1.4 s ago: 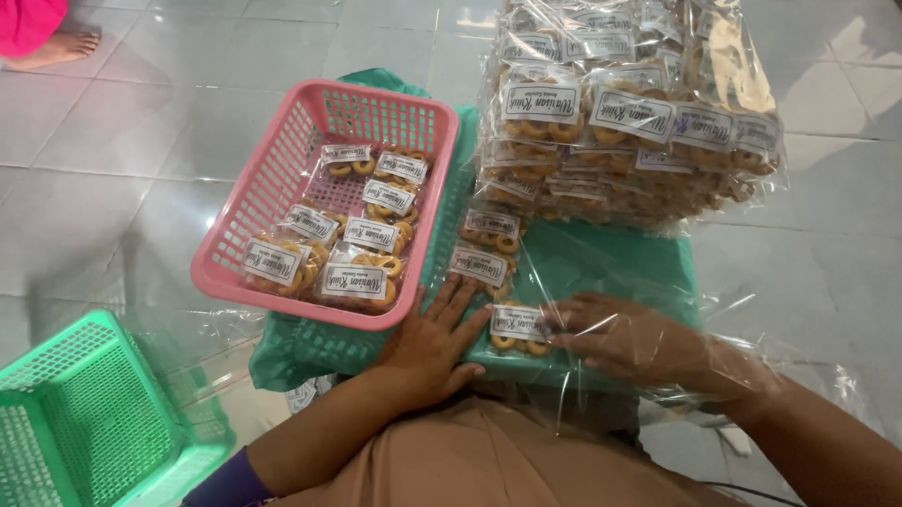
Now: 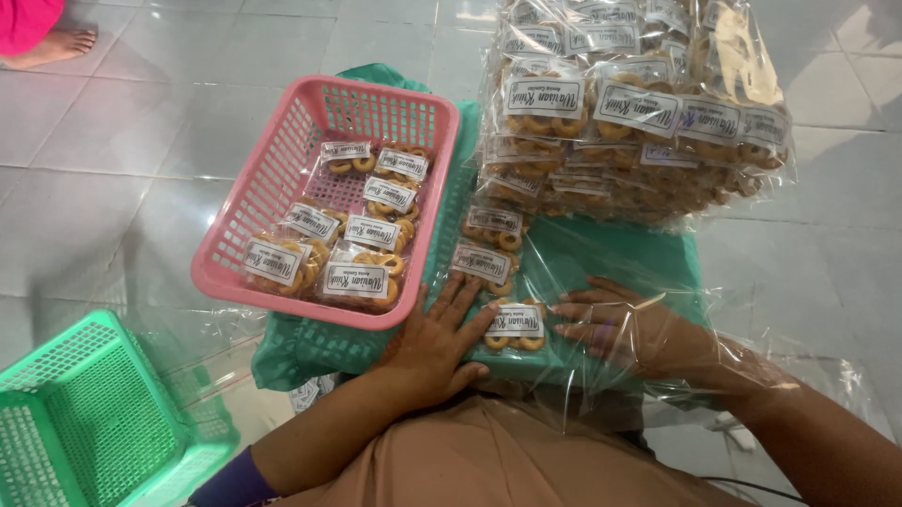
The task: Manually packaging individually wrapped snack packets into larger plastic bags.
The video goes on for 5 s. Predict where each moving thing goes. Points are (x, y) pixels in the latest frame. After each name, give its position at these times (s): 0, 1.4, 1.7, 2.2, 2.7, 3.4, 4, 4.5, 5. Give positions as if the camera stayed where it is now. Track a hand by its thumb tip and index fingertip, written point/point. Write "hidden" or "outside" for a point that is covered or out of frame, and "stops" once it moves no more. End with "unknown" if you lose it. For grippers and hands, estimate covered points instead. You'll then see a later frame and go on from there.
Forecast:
small labelled packet of ring snacks: (514, 325) (499, 324) (490, 326) (477, 327) (471, 303) (467, 297) (463, 278) (466, 285) (466, 285)
large clear plastic bag: (634, 321) (594, 320) (582, 319) (573, 321) (582, 309) (579, 292) (581, 291) (564, 299) (592, 299)
left hand: (480, 372)/(494, 307) (477, 372)/(489, 309) (478, 376)/(489, 313) (476, 378)/(491, 311) (480, 383)/(484, 303) (476, 364)/(480, 319) (476, 357)/(462, 304) (483, 388)/(475, 339) (330, 153)/(331, 136)
right hand: (593, 359)/(561, 334) (571, 367)/(538, 341) (562, 381)/(522, 340) (540, 386)/(504, 353) (518, 375)/(484, 324) (592, 348)/(555, 303) (602, 323)/(575, 285) (664, 335)/(653, 293) (723, 324)/(699, 295)

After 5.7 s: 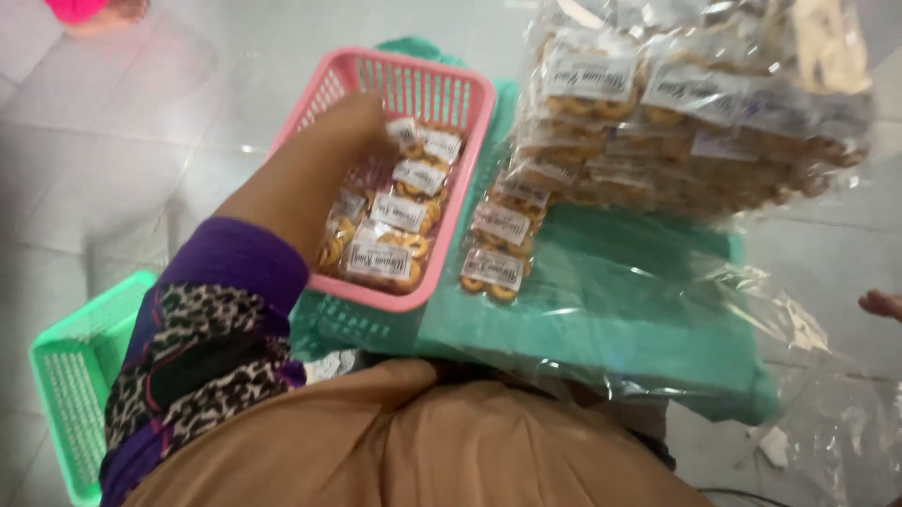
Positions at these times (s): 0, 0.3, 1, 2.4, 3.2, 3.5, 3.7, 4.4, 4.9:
small labelled packet of ring snacks: (402, 137) (421, 115) (686, 353) (678, 357) (685, 350) (688, 336) (684, 318) (677, 320) (684, 353)
left hand: (390, 158)/(378, 137) (432, 147)/(403, 123) (672, 363)/(694, 265) (656, 352)/(660, 342) (652, 347)/(662, 337) (653, 348)/(663, 338) (654, 351)/(658, 344) (644, 346)/(651, 280) (654, 367)/(675, 341)

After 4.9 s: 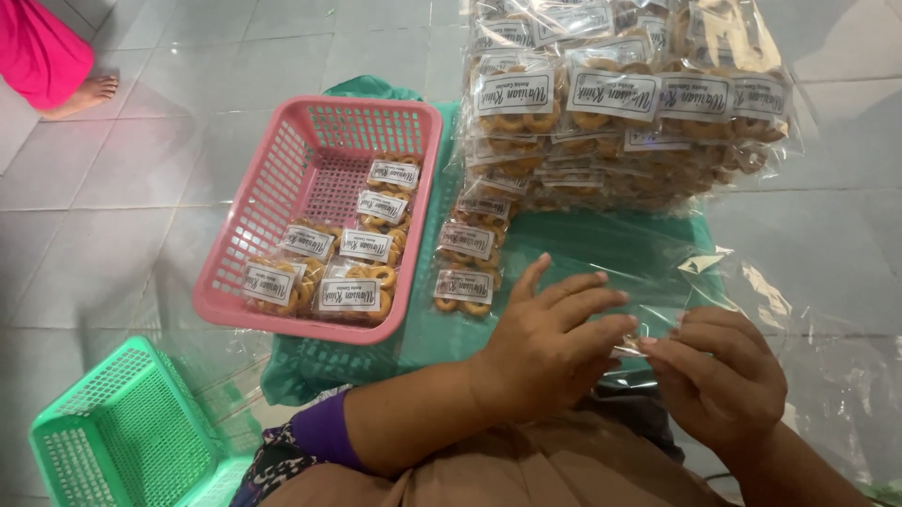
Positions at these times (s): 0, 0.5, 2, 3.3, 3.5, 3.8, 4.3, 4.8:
small labelled packet of ring snacks: (634, 338) (638, 345) (617, 324) (611, 307) (611, 306) (611, 306) (613, 307) (594, 310)
left hand: (616, 356)/(628, 328) (612, 352)/(623, 331) (602, 352)/(602, 299) (586, 328)/(595, 294) (587, 329)/(595, 295) (588, 332)/(598, 298) (589, 337)/(595, 291) (586, 330)/(580, 280)
right hand: (646, 348)/(653, 346) (649, 362)/(670, 315) (649, 360)/(675, 305) (649, 338)/(679, 278) (648, 336)/(680, 279) (650, 335)/(680, 281) (652, 335)/(678, 289) (639, 342)/(649, 284)

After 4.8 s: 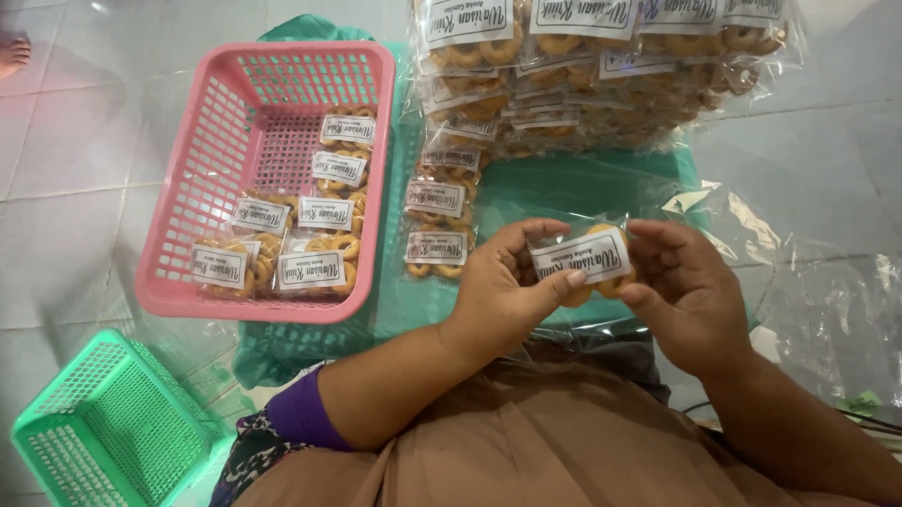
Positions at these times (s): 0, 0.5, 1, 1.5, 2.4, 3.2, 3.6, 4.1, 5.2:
small labelled packet of ring snacks: (582, 262) (572, 296) (581, 278) (592, 250) (606, 248) (625, 255) (871, 260) (667, 268) (546, 260)
large clear plastic bag: (592, 211) (592, 211) (592, 211) (592, 211) (592, 211) (592, 211) (593, 252) (580, 249) (545, 259)
left hand: (574, 285)/(566, 232) (572, 288)/(573, 229) (556, 275)/(560, 234) (551, 262)/(555, 237) (569, 286)/(573, 249) (603, 309)/(608, 263) (471, 309)/(474, 281) (440, 314)/(437, 286) (420, 316)/(429, 278)
right hand: (632, 291)/(640, 228) (612, 301)/(621, 243) (620, 291)/(645, 218) (638, 281)/(667, 207) (617, 297)/(643, 217) (667, 299)/(676, 262) outside (714, 274)/(728, 265) (596, 258)/(585, 254)

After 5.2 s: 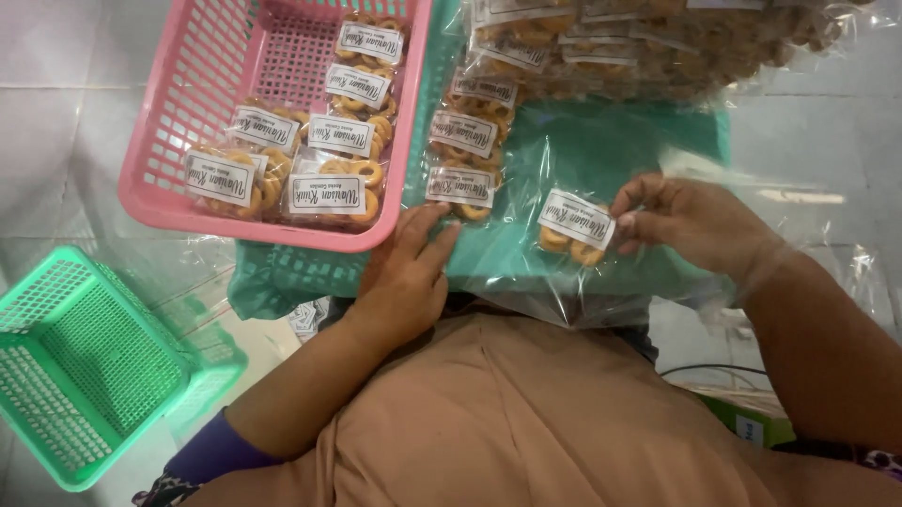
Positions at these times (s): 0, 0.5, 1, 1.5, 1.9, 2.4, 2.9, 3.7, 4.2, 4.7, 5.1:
small labelled packet of ring snacks: (575, 225) (538, 234) (524, 243) (526, 236) (528, 238) (541, 226) (483, 255) (456, 263) (451, 268) (449, 263) (450, 253)
large clear plastic bag: (613, 218) (601, 208) (597, 207) (605, 209) (606, 212) (608, 214) (603, 229) (594, 257) (592, 259) (599, 254) (600, 249)
left hand: (440, 267)/(458, 227) (584, 314)/(596, 258) (620, 269)/(618, 265) (639, 246)/(635, 239) (663, 267)/(678, 243) (672, 265)/(695, 240) (648, 306)/(672, 283) (452, 305)/(439, 252) (455, 302)/(443, 250) (442, 297)/(429, 273) (434, 290)/(428, 278)
right hand: (629, 229)/(618, 223) (611, 244)/(593, 237) (619, 256)/(592, 249) (628, 252)/(588, 232) (609, 237)/(572, 232) (591, 228)/(590, 211) (561, 226)/(542, 219) (563, 296)/(514, 273) (543, 308)/(487, 292) (530, 259)/(504, 248) (530, 260)/(495, 242)

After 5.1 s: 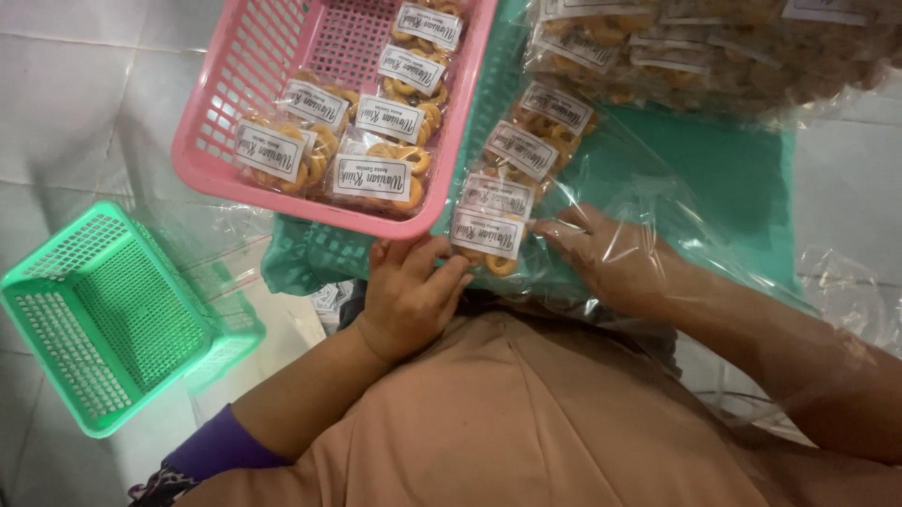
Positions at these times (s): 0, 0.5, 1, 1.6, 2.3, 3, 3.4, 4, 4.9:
small labelled packet of ring snacks: (499, 196) (499, 196) (499, 196) (519, 201) (499, 199) (482, 185) (489, 190) (488, 192) (471, 198)
small labelled packet of ring snacks: (488, 238) (483, 233) (501, 237) (514, 233) (520, 247) hidden hidden hidden hidden
large clear plastic bag: (648, 246) (642, 245) (654, 249) (659, 242) (654, 226) (650, 212) (650, 214) (656, 217) (645, 211)
left hand: (470, 274)/(464, 262) (460, 266)/(470, 257) (476, 276)/(487, 249) (516, 277)/(536, 241) (527, 273)/(525, 210) (526, 252)/(515, 187) (518, 264)/(518, 226) (526, 278)/(524, 242) (533, 290)/(528, 215)
right hand: (569, 252)/(534, 230) (594, 289)/(565, 274) (672, 312)/(617, 295) (696, 300)/(657, 266) (719, 262)/(692, 213) (724, 265)/(705, 199) (735, 254)/(712, 199) (722, 255)/(705, 202) (758, 234)/(743, 214)

